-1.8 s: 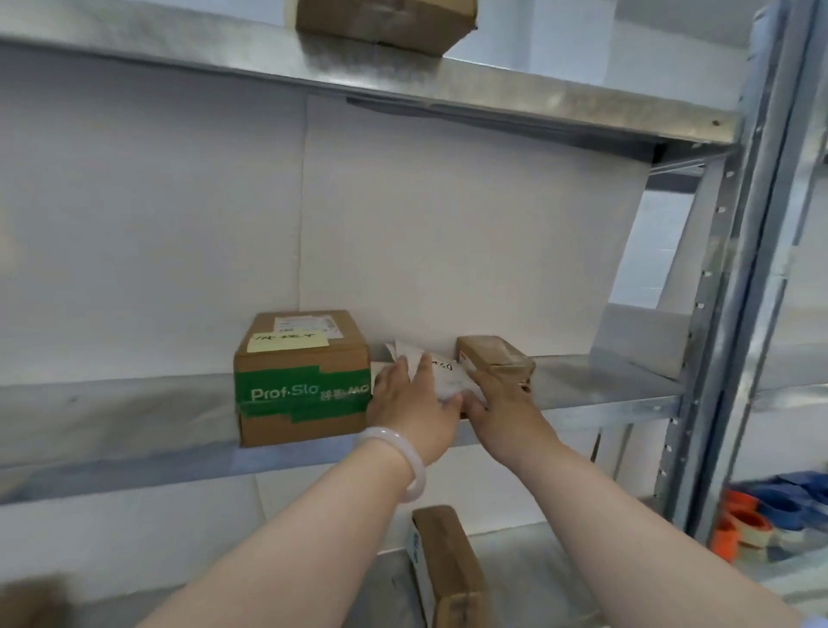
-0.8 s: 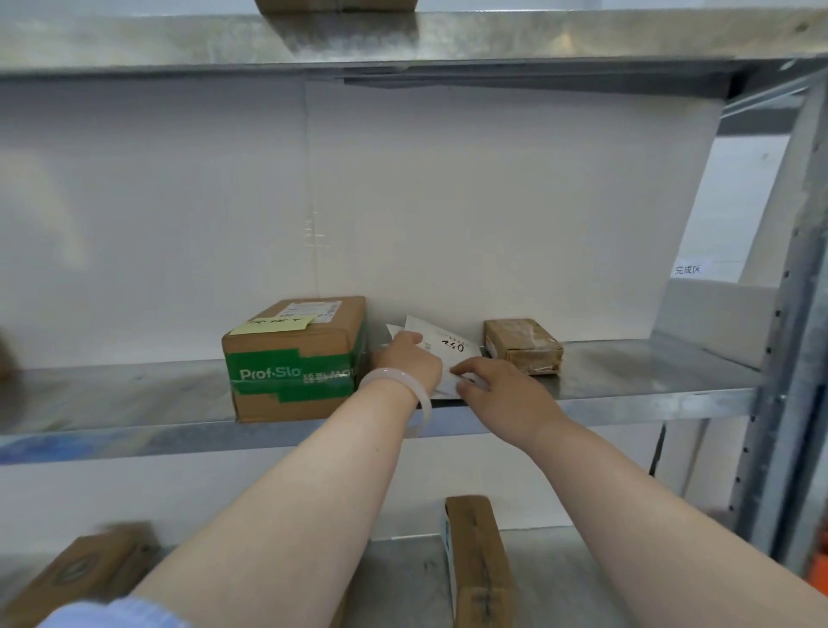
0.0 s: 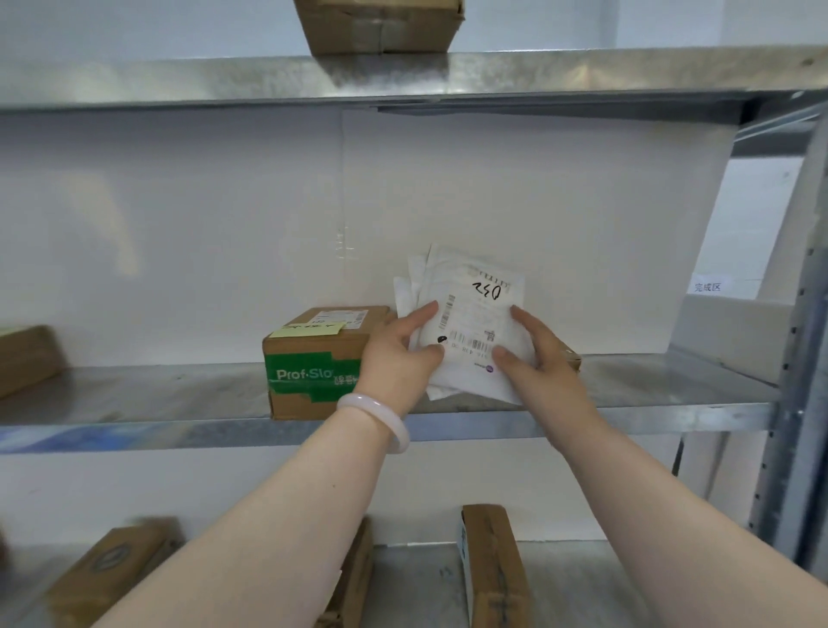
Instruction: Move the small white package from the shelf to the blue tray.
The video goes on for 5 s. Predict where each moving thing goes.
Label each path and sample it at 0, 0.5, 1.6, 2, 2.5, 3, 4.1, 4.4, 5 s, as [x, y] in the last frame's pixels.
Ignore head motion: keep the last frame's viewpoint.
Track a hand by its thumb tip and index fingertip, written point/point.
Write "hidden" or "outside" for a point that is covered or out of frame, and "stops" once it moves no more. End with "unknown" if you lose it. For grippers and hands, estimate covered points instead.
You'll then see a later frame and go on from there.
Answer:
white mailer bundle with handwritten number: [466, 326] [243, 321] outside outside outside outside hidden hidden hidden
left hand: [436, 347]/[438, 302] [186, 359]/[178, 310] unknown
right hand: [495, 346]/[509, 306] [252, 353]/[268, 301] outside outside outside outside outside outside outside

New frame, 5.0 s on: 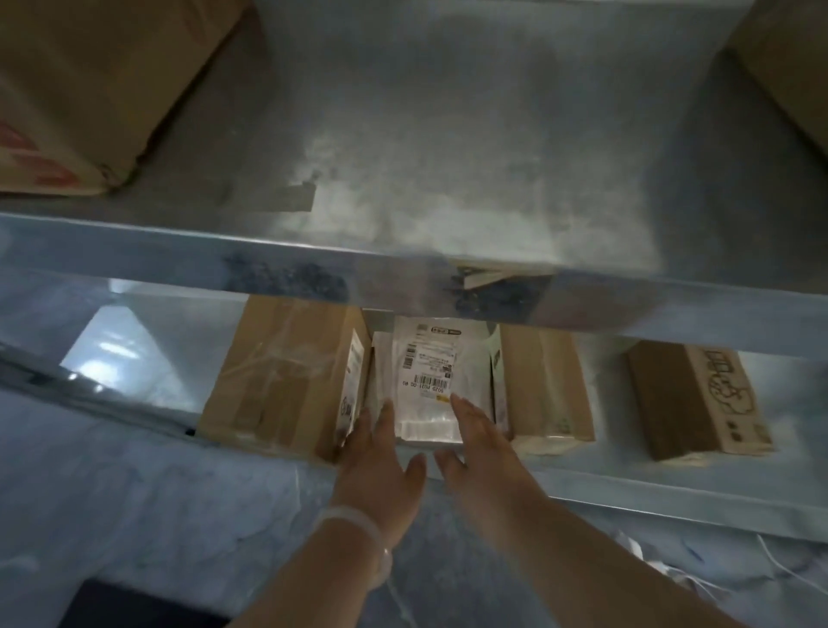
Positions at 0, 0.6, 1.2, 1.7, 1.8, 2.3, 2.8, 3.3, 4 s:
white mailer bundle with yellow sticker: [437, 378] [432, 375] outside hidden hidden hidden hidden hidden hidden
left hand: [420, 447]/[387, 391] [416, 410]/[387, 369] outside/[344, 567] unknown
right hand: [437, 441]/[453, 385] [432, 425]/[447, 386] outside/[533, 551] unknown

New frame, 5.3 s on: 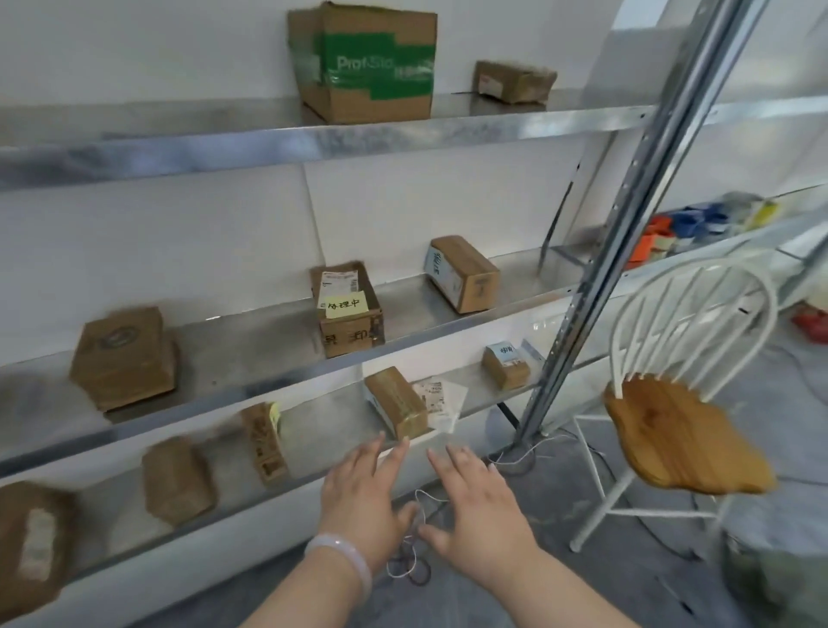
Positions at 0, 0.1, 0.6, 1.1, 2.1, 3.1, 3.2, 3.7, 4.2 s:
white mailer bundle labeled 06014: [439, 401] [439, 401] [439, 401] [439, 401] [455, 394] [388, 448] [341, 479] outside outside
left hand: [419, 494]/[405, 427] [431, 483]/[418, 422] [450, 435]/[442, 397] [474, 420]/[460, 396] [457, 413]/[452, 396] [403, 474]/[358, 444] [365, 504]/[311, 476] outside unknown
right hand: [414, 525]/[428, 446] [428, 508]/[440, 434] [455, 431]/[467, 390] [482, 422]/[480, 396] [463, 411]/[466, 396] [404, 430]/[396, 423] [360, 453]/[348, 433] outside outside

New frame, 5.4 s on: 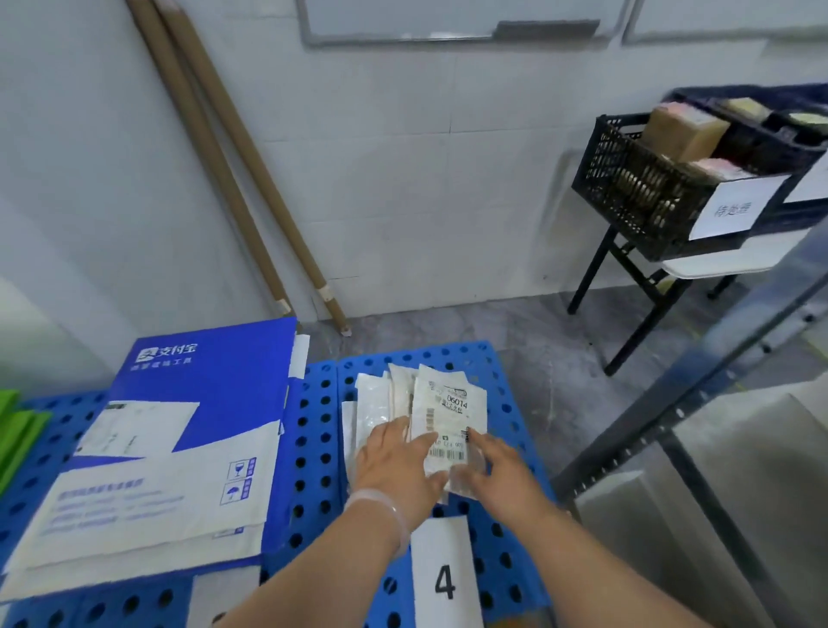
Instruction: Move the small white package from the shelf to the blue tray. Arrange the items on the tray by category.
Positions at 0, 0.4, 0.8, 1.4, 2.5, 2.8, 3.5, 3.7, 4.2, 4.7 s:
white mailer bundle with yellow sticker: [387, 401] [404, 413] [403, 419] [393, 430] hidden hidden hidden hidden hidden hidden
white mailer bundle labeled 06014: [446, 425] [487, 432] [492, 437] [509, 445] hidden hidden hidden hidden hidden hidden
left hand: [446, 460]/[434, 418] [440, 460]/[422, 415] [447, 484]/[427, 435] [386, 496]/[358, 427] outside outside outside outside outside outside
right hand: [460, 466]/[463, 431] [462, 478]/[465, 426] [473, 483]/[469, 435] [391, 516]/[382, 417] outside outside outside outside outside outside

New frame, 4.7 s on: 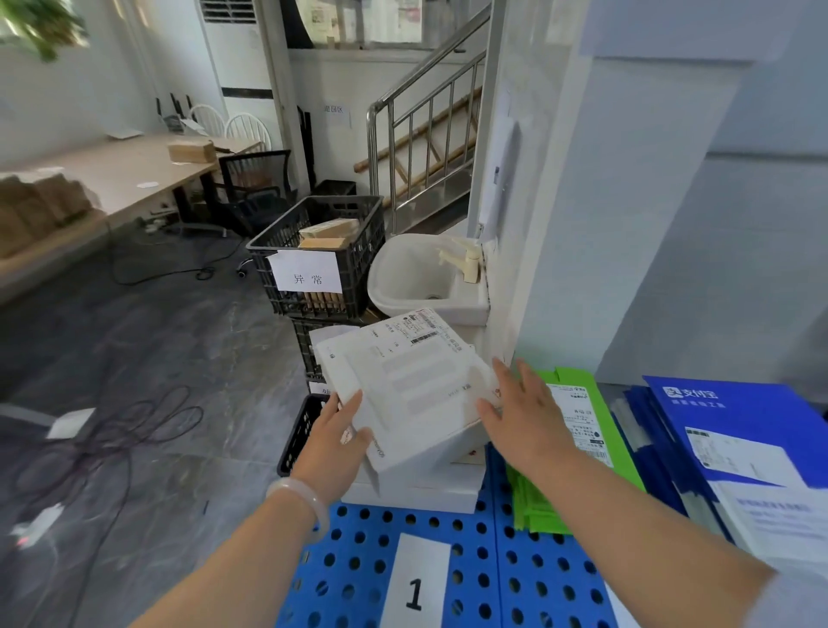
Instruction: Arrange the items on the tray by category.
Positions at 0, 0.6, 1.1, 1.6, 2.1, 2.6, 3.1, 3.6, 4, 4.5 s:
left hand: [364, 427]/[360, 388] [366, 399]/[356, 366] [352, 397]/[342, 373] [347, 392]/[349, 393] [345, 422]/[350, 428] [344, 453]/[349, 433] [351, 468]/[354, 433] [346, 487]/[345, 432] [346, 495]/[342, 434] [345, 497]/[342, 429]
right hand: [482, 394]/[498, 353] [462, 411]/[481, 378] [456, 415]/[486, 390] [476, 414]/[484, 407] [481, 436]/[473, 436] [480, 462]/[472, 439] [471, 474]/[471, 437] [457, 493]/[467, 447] [460, 500]/[470, 448] [461, 488]/[474, 438]

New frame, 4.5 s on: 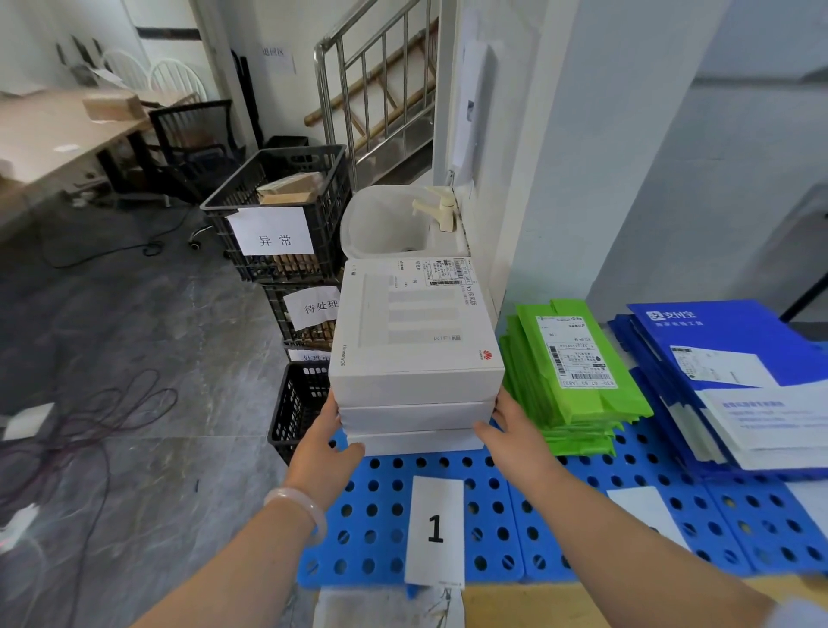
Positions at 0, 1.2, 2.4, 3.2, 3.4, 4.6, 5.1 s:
bunch of green mailers: [576, 356] [575, 353] [587, 346] [666, 347] [666, 360] [627, 387] [647, 373]
left hand: [357, 448]/[346, 383] [593, 376]/[557, 329] [588, 375]/[574, 331] [643, 365]/[600, 325] [602, 389]/[570, 350] [586, 389]/[556, 354] [583, 392]/[548, 356]
right hand: [474, 424]/[481, 375] [604, 368]/[631, 339] [603, 365]/[599, 353] [682, 360]/[693, 337] [677, 370]/[689, 342] [627, 403]/[648, 354] [603, 378]/[587, 368]

